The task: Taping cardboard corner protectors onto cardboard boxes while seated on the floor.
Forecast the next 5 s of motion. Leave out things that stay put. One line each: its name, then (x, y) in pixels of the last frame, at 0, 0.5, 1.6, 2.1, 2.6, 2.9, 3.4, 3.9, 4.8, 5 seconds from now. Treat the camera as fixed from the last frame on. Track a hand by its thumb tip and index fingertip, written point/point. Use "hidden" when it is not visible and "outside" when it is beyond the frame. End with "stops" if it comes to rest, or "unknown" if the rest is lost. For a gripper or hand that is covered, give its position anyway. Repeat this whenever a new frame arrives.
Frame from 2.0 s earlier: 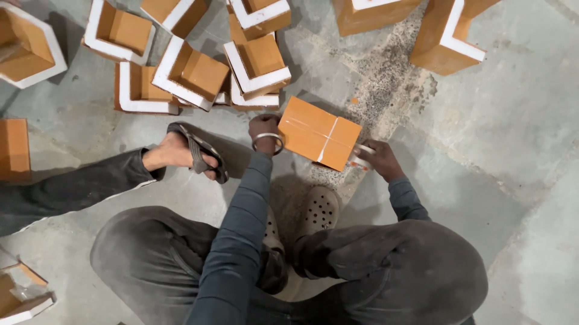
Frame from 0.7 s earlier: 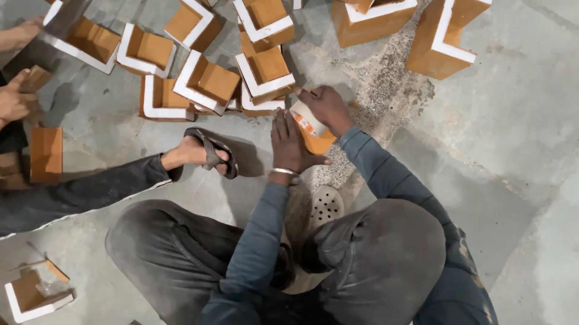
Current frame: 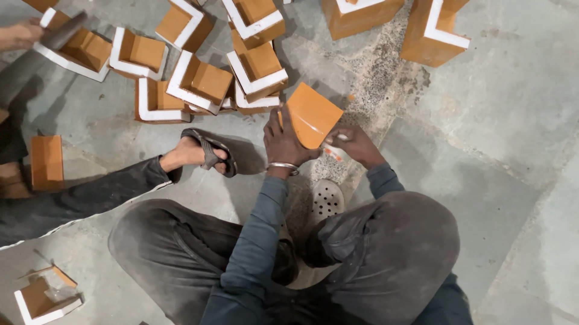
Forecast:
roll of clear packing tape: (336, 146) (331, 139) hidden (357, 149) hidden hidden hidden (367, 165) stops
taped box of joined cardboard corners: (310, 116) (300, 110) (291, 114) (291, 114) (291, 114) (288, 111) (290, 108) (296, 106) (305, 120) (322, 138)
left hand: (316, 143)/(279, 103) (339, 147)/(327, 111) (329, 132)/(326, 130) (332, 136)/(327, 135) (340, 134)/(338, 136) (341, 139)/(342, 134) (290, 128)/(289, 120) (297, 125)/(291, 68) (305, 115)/(307, 96) (309, 103)/(301, 109)
right hand: (328, 142)/(329, 141) (324, 141)/(325, 127) (320, 135)/(325, 126) (338, 159)/(335, 151) (349, 138)/(348, 125) (307, 136)/(299, 113) (316, 117)/(303, 115) (333, 113)/(335, 100) (323, 144)/(325, 127) (336, 134)/(333, 127)

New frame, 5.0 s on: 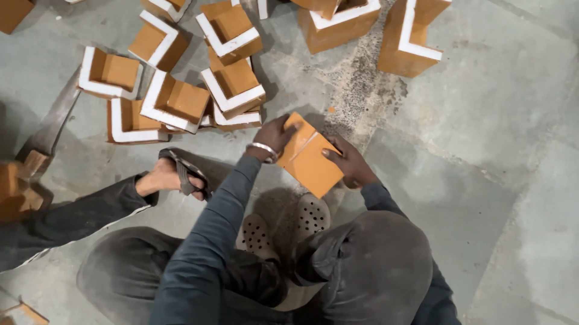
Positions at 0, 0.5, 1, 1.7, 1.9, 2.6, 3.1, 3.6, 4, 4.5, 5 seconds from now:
roll of clear packing tape: (353, 181) (353, 181) (353, 181) (339, 141) (328, 137) (358, 185) (357, 179) (358, 181) (358, 182) (356, 180) (351, 182)
left hand: (296, 121)/(289, 125) (310, 141)/(289, 123) (311, 149)/(287, 121) (315, 147)/(292, 103) (305, 117)/(300, 107) (280, 105)/(280, 104) (281, 115)/(282, 119) (297, 120)/(293, 122) (313, 139)/(305, 117) (310, 137)/(310, 118) (339, 177)/(335, 142)
right hand: (324, 151)/(320, 144) (321, 144)/(321, 141) (352, 181)/(356, 173) (344, 158)/(345, 151) (336, 153)/(335, 150) (352, 183)/(355, 175) (356, 181)/(359, 184) (357, 179)/(359, 182) (356, 179)/(358, 182) (353, 178)/(352, 179) (346, 174)/(348, 178)

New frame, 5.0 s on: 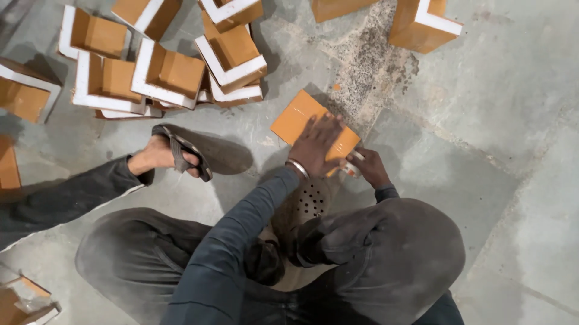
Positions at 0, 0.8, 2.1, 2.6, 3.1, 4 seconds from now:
roll of clear packing tape: (353, 163) (358, 146) (331, 134) (327, 134) hidden hidden
taped box of joined cardboard corners: (314, 130) (323, 137) (312, 109) (297, 107) stops
left hand: (341, 159)/(337, 121) (306, 114)/(295, 94) (322, 129)/(287, 80) (334, 153)/(333, 114) (327, 138)/(326, 127) (340, 134)/(339, 132)
right hand: (348, 155)/(348, 159) (369, 136)/(354, 131) (324, 128)/(320, 127) (320, 141)/(322, 120) (320, 144)/(328, 127) (332, 147)/(334, 146)

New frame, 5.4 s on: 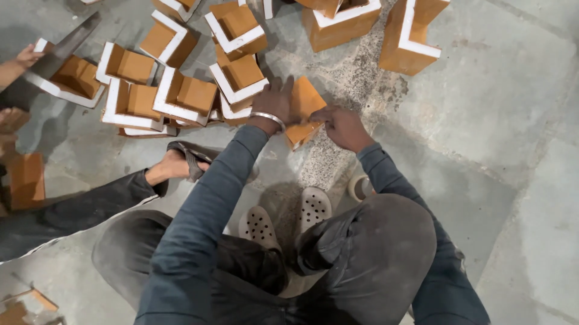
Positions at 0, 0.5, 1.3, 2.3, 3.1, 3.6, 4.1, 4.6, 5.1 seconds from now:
taped box of joined cardboard corners: (302, 111) (306, 109) outside hidden hidden hidden hidden hidden hidden
foam-lined cardboard corner protector: (239, 80) (239, 80) (242, 95) (296, 133) (319, 183) stops
foam-lined cardboard corner protector: hidden hidden hidden hidden hidden hidden (89, 52) (143, 100) (85, 79)
left hand: (299, 124)/(288, 94) (304, 133)/(291, 81) (271, 109)/(265, 99) (300, 155)/(308, 142) (225, 71)/(219, 66) (154, 73)/(130, 54) (97, 61)/(83, 30) (123, 86)/(107, 87) (113, 78)/(102, 84)
right hand: (330, 125)/(311, 119) (331, 121)/(320, 119) (413, 77)/(416, 71) (365, 219)/(369, 206) (297, 96)/(292, 93) (279, 117)/(280, 107) (274, 119)/(276, 109) (271, 121)/(272, 108) (278, 117)/(280, 107)

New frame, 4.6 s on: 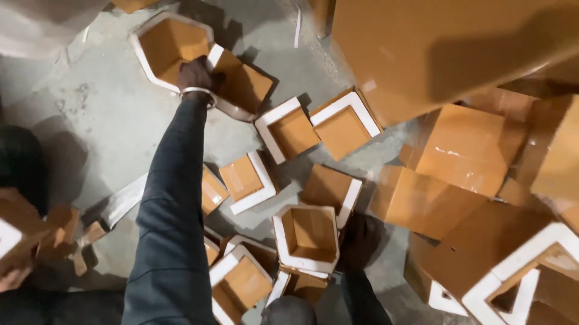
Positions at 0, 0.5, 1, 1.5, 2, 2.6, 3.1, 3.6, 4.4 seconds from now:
foam-lined cardboard corner protector: (172, 50) (225, 66) (224, 167) outside outside outside outside outside outside
foam-lined cardboard corner protector: (239, 83) (192, 38) (231, 81) (396, 278) (368, 263) (361, 293) (363, 267) stops
left hand: (222, 72)/(205, 65) (213, 64)/(201, 61) (219, 139)/(212, 128) outside/(353, 293) outside/(349, 310) outside outside outside/(371, 303) (356, 323)/(348, 297)
right hand: (345, 226)/(357, 214) (356, 221)/(368, 214) (364, 205)/(371, 198) (420, 236)/(423, 224) outside outside outside outside outside

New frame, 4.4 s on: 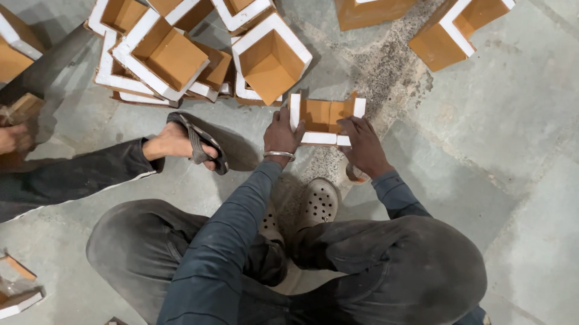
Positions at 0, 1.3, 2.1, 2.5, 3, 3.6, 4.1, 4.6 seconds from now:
roll of clear packing tape: (356, 173) (356, 173) (356, 173) (370, 169) (384, 142) (394, 121) (390, 123) (382, 119)
foam-lined cardboard corner protector: (312, 119) (332, 111) (343, 108) (344, 106) (344, 108) (332, 103) stops
foam-lined cardboard corner protector: (349, 119) (379, 111) (360, 99) (363, 108) (383, 146) stops
left hand: (303, 123)/(289, 112) (334, 114)/(308, 91) (350, 146)/(331, 90) (349, 146)/(334, 87) (351, 136)/(334, 88) (384, 136)/(371, 89) (386, 134)/(384, 94) (374, 106)/(375, 100)
right hand: (340, 148)/(340, 121) (358, 118)/(378, 110) (389, 140)/(393, 138) (375, 188)/(381, 182) (393, 163)/(391, 159) (385, 147)/(388, 132) (384, 143)/(388, 124) (376, 142)/(378, 128)

